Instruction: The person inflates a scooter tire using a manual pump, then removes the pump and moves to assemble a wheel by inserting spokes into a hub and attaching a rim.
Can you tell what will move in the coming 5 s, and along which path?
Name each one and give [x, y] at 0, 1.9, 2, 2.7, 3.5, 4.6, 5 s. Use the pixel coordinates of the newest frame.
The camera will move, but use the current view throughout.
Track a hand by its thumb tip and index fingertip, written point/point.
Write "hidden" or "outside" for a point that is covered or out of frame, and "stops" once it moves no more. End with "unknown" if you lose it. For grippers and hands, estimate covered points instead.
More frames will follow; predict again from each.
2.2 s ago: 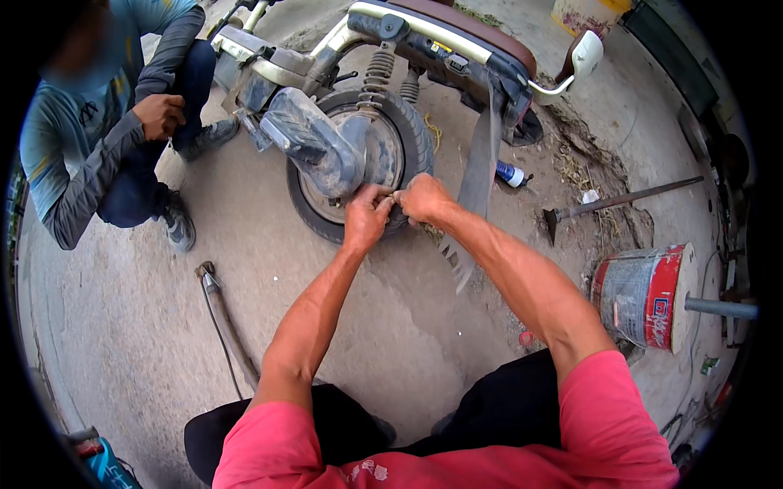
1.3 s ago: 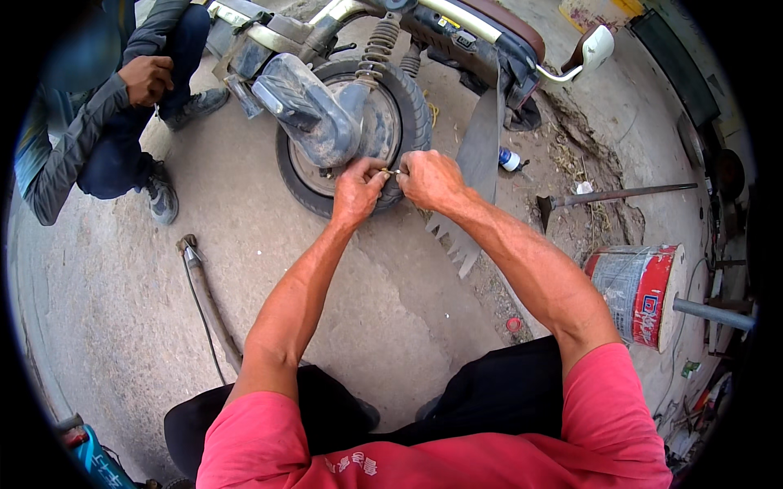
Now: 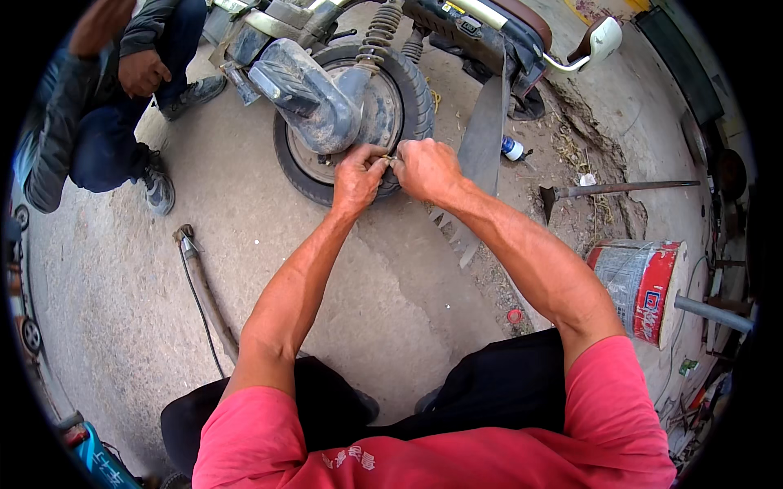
black pump hose with nozzle: [203, 320] [203, 320] [203, 320] [203, 320] [190, 344] [270, 278] [250, 285]
small metal valve tool: [391, 160] [401, 167] [402, 167] [340, 247] hidden hidden hidden
left hand: [384, 161]/[386, 155] [385, 163]/[383, 146] [386, 166]/[382, 145] [189, 328]/[178, 323] [197, 359]/[192, 355] [161, 239]/[192, 232] [201, 275]/[192, 242]
right hand: [399, 162]/[409, 161] [405, 167]/[419, 167] [404, 167]/[417, 168] [347, 242]/[352, 248] [291, 261]/[310, 268] [273, 321]/[254, 294] [253, 316]/[265, 326]

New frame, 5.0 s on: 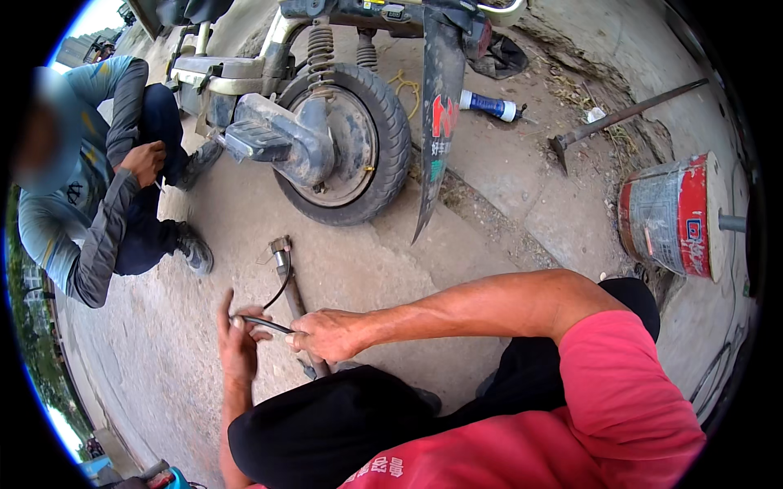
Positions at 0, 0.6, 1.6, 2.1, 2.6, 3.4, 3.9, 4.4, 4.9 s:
manual floor pump: [297, 308] [299, 305] [278, 331] stops
black pump hose with nozzle: [263, 322] [254, 322] [357, 305] [312, 391] [442, 327] [367, 335] [380, 332] [378, 326] [372, 323]
left hand: [242, 318]/[231, 292] [325, 348]/[310, 341] [298, 367]/[288, 363] [372, 277]/[347, 287] [433, 286]/[424, 297] [378, 202]/[385, 209] [385, 199]/[385, 200] [389, 193]/[390, 197] [416, 181]/[380, 186]
right hand: [291, 342]/[307, 349] [295, 341]/[314, 350] [289, 313]/[311, 299] [376, 391]/[368, 388] [392, 406]/[388, 402] [376, 267]/[378, 277] [363, 231]/[372, 225] [392, 171]/[402, 158] [394, 168]/[401, 157]

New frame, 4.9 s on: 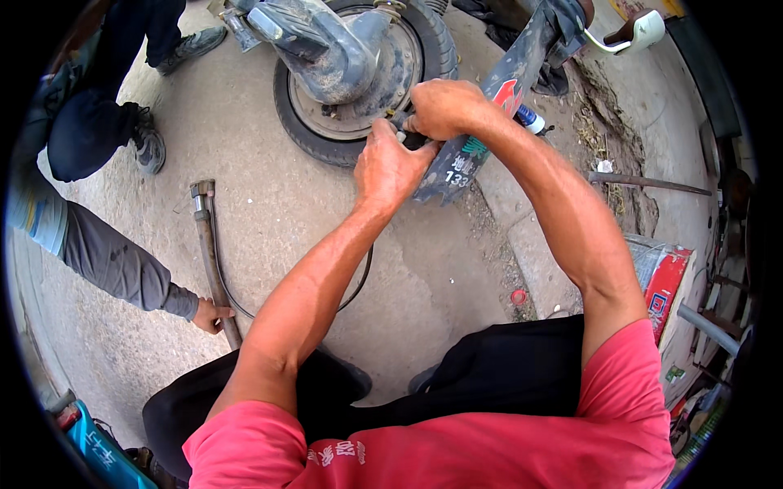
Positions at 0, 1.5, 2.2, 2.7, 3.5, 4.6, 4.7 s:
black pump hose with nozzle: [355, 291] [257, 244] [231, 260] [240, 244] [318, 222] [257, 101] [259, 101]
left hand: [438, 147]/[392, 136] [414, 148]/[390, 142] [405, 155]/[392, 140] [408, 154]/[387, 136] [326, 239]/[313, 221] [318, 151]/[316, 146] [322, 153]/[321, 146]
right hand: [420, 124]/[427, 116] [401, 125]/[426, 120] [411, 130]/[429, 121] [418, 115]/[420, 107] [416, 112]/[417, 108] stops

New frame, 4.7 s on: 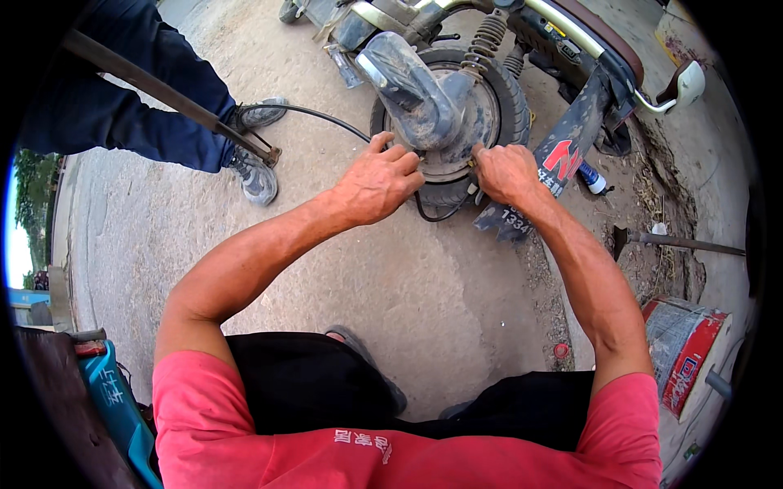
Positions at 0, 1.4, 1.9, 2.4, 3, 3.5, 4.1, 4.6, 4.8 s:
black pump hose with nozzle: [366, 137] [374, 143] [377, 146] [380, 150] [380, 151] [381, 154] [382, 159] [387, 162] [387, 163]
left hand: [409, 188]/[409, 183] [421, 229]/[431, 205] [426, 237]/[432, 214] [430, 240]/[436, 217] [434, 245]/[438, 221] [434, 245]/[439, 221] [436, 248]/[444, 223] stops

